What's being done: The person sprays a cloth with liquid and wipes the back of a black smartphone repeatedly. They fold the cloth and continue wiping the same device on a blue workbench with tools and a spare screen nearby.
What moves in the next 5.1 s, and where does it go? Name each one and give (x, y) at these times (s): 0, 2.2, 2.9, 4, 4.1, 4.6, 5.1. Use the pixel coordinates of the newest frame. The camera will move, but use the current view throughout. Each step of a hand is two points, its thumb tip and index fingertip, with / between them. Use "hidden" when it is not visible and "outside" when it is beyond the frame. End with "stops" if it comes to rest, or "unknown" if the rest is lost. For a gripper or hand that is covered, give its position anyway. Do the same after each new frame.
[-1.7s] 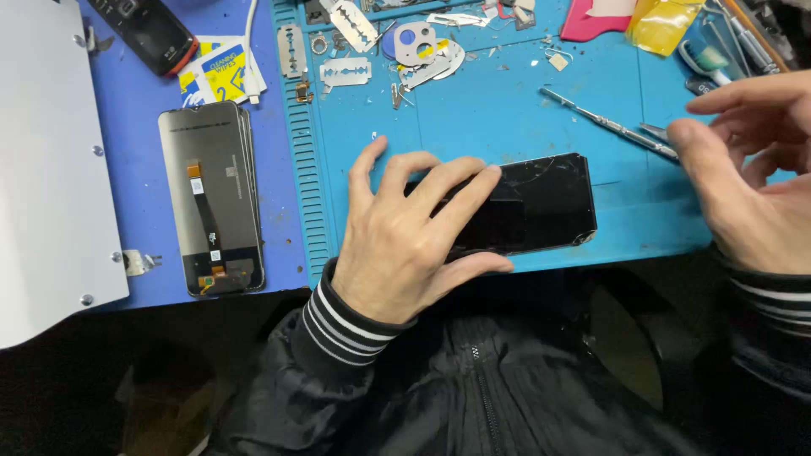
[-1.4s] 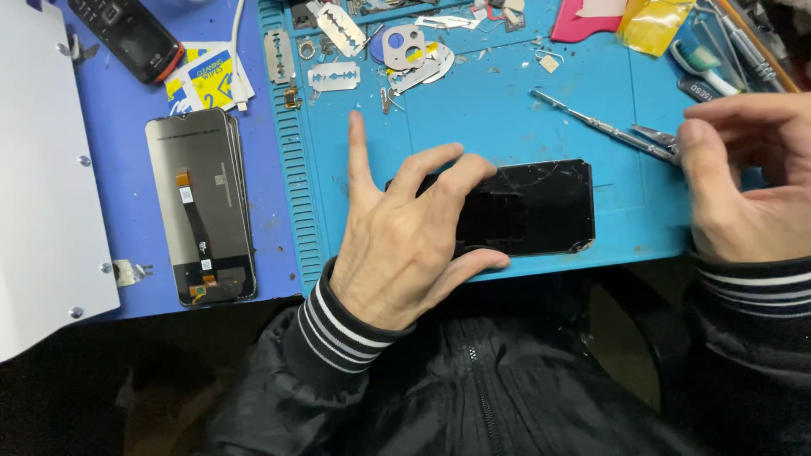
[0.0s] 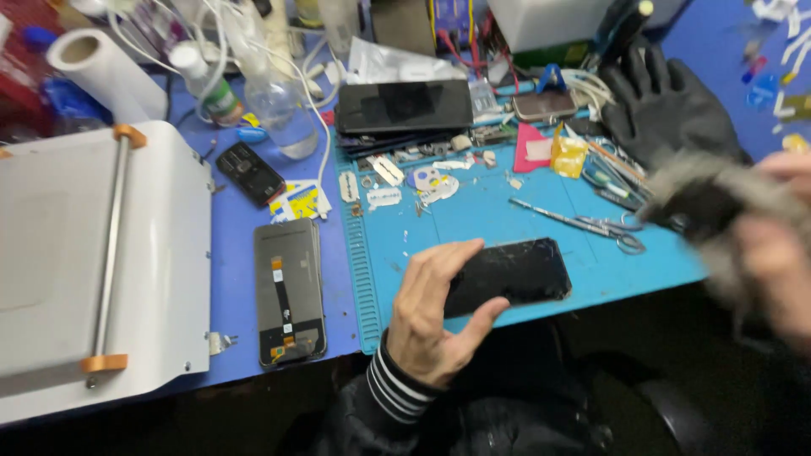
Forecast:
gray cleaning cloth: (712, 228) (255, 373) (211, 391) (298, 340) (337, 326) (560, 359) (619, 250)
clear spray bottle: (281, 108) (239, 135) (364, 434) (241, 146) (241, 146) hidden hidden
left hand: (504, 299)/(477, 247) (228, 367)/(236, 384) (177, 386)/(180, 449) (245, 335)/(269, 347) (287, 318)/(312, 319) (522, 340)/(524, 344) (513, 266)/(515, 256)
right hand: (749, 226)/(753, 178) (229, 64)/(227, 51) (315, 431)/(346, 403) (267, 164)/(245, 119) (337, 222)/(314, 183) (555, 349)/(551, 342) (604, 252)/(602, 234)

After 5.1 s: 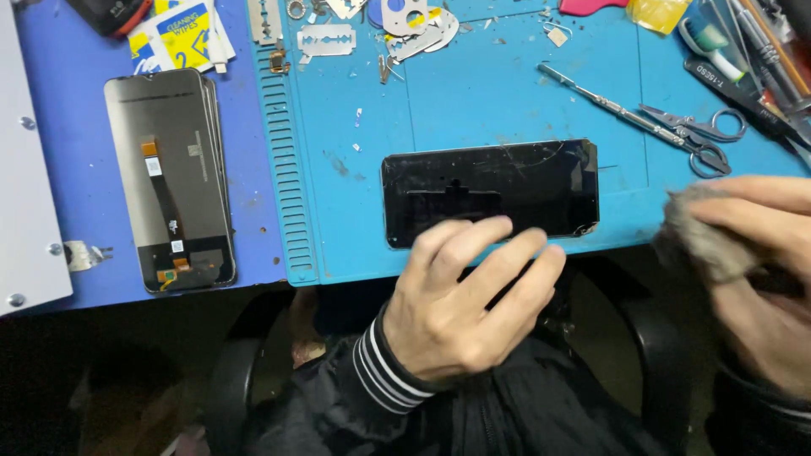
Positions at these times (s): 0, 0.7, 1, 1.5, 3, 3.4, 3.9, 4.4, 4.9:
gray cleaning cloth: (705, 236) (604, 217) (599, 196) (609, 208) (607, 216) (599, 151) (590, 146) (574, 134) (569, 144)
left hand: (551, 280)/(555, 256) (555, 239)/(570, 224) (562, 237)/(570, 228) (566, 233)/(575, 228) (559, 224)/(568, 219) (561, 225)/(567, 224) (559, 230)/(567, 228) (553, 227)/(563, 225) (544, 235)/(551, 232)
right hand: (676, 231)/(686, 206) (617, 222)/(585, 182) (620, 191)/(584, 166) (632, 206)/(595, 168) (633, 228)/(597, 174) (627, 180)/(596, 139) (637, 190)/(590, 136) (619, 179)/(574, 128) (601, 175)/(559, 134)

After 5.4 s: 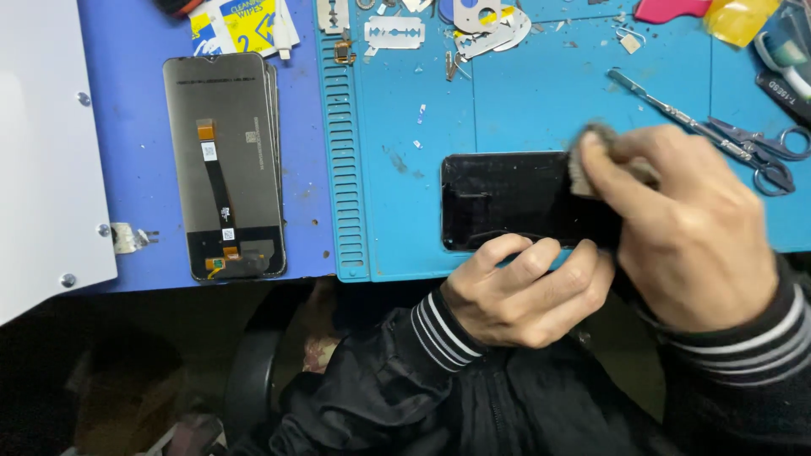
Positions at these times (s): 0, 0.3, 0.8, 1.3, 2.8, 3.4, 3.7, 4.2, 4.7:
gray cleaning cloth: (596, 161) (581, 187) (550, 201) (539, 200) (552, 192) (550, 188) (521, 184) (552, 197) (520, 202)
left hand: (591, 273)/(602, 261) (589, 269)/(595, 263) (584, 271)/(588, 270) (583, 297)/(601, 278) (504, 253)/(433, 149) (486, 295)/(480, 246) (489, 267)/(502, 250) (489, 265)/(499, 251) (477, 271)/(497, 255)
right hand: (648, 192)/(590, 155) (631, 212)/(581, 177) (596, 214)/(545, 179) (600, 202)/(540, 182) (586, 209)/(522, 188) (579, 194)/(523, 177) (554, 189)/(503, 171) (570, 189)/(525, 175) (541, 195)/(499, 186)

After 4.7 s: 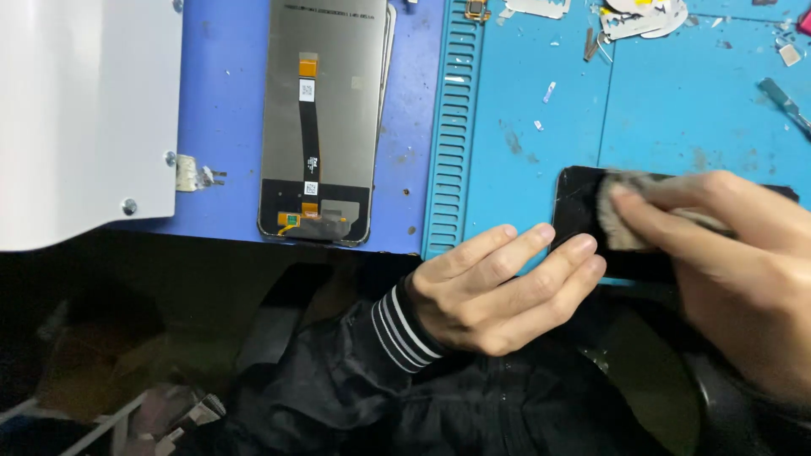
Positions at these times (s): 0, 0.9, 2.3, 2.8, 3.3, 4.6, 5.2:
gray cleaning cloth: (627, 213) (582, 197) (656, 201) (639, 215) (651, 247) (581, 279) (590, 239)
left hand: (577, 278)/(598, 265) (559, 289)/(572, 282) (619, 312)/(586, 194) (615, 311)/(583, 149) (524, 192)/(585, 151) (536, 191)/(583, 153) (543, 195)/(590, 153)
right hand: (653, 210)/(607, 192) (638, 221)/(582, 194) (669, 218)/(619, 193) (650, 238)/(604, 208) (670, 254)/(627, 227) (630, 296)/(578, 240) (655, 238)/(578, 207)

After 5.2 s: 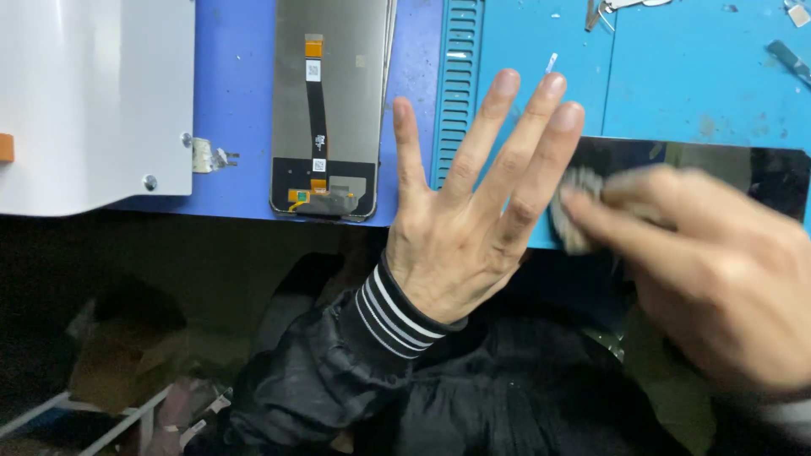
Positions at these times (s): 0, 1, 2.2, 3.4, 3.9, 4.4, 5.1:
gray cleaning cloth: (579, 210) (685, 235) (671, 250) (636, 221) (621, 215) (627, 230) (732, 258)
left hand: (526, 165)/(565, 118) (545, 247)/(569, 125) (540, 247)/(575, 131) (536, 262)/(593, 157) (547, 257)/(589, 154) (536, 257)/(588, 159) (528, 250)/(585, 155)
right hand: (643, 205)/(565, 179) (685, 255)/(653, 216) (705, 281)/(636, 233) (729, 244)/(647, 209) (695, 248)/(622, 210) (711, 250)/(639, 210) (715, 299)/(677, 237)

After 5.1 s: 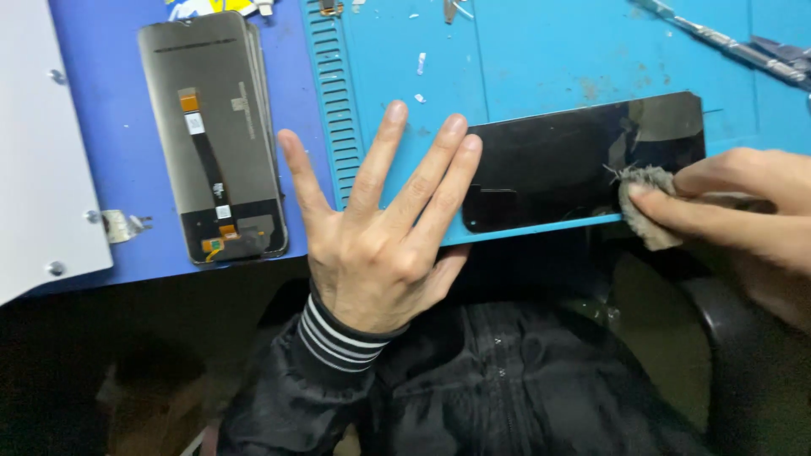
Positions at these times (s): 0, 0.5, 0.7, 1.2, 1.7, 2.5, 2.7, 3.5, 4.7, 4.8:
gray cleaning cloth: (650, 205) (651, 225) (587, 233) (592, 217) (698, 205) (662, 196) (571, 211) (605, 191) (659, 169) (683, 190)
left hand: (460, 237)/(475, 138) (474, 230)/(470, 140) (479, 231)/(470, 139) (472, 232)/(468, 141) (474, 229)/(470, 140) (476, 226)/(468, 138) (464, 229)/(468, 139) (495, 237)/(472, 142) (494, 228)/(470, 142) (488, 228)/(469, 142)
right hand: (645, 248)/(594, 195) (699, 251)/(630, 205) (696, 254)/(591, 217) (663, 249)/(598, 209) (665, 253)/(602, 202) (712, 222)/(652, 180) (710, 220)/(592, 189) (721, 182)/(625, 159) (737, 195)/(660, 157) (785, 192)/(693, 145)

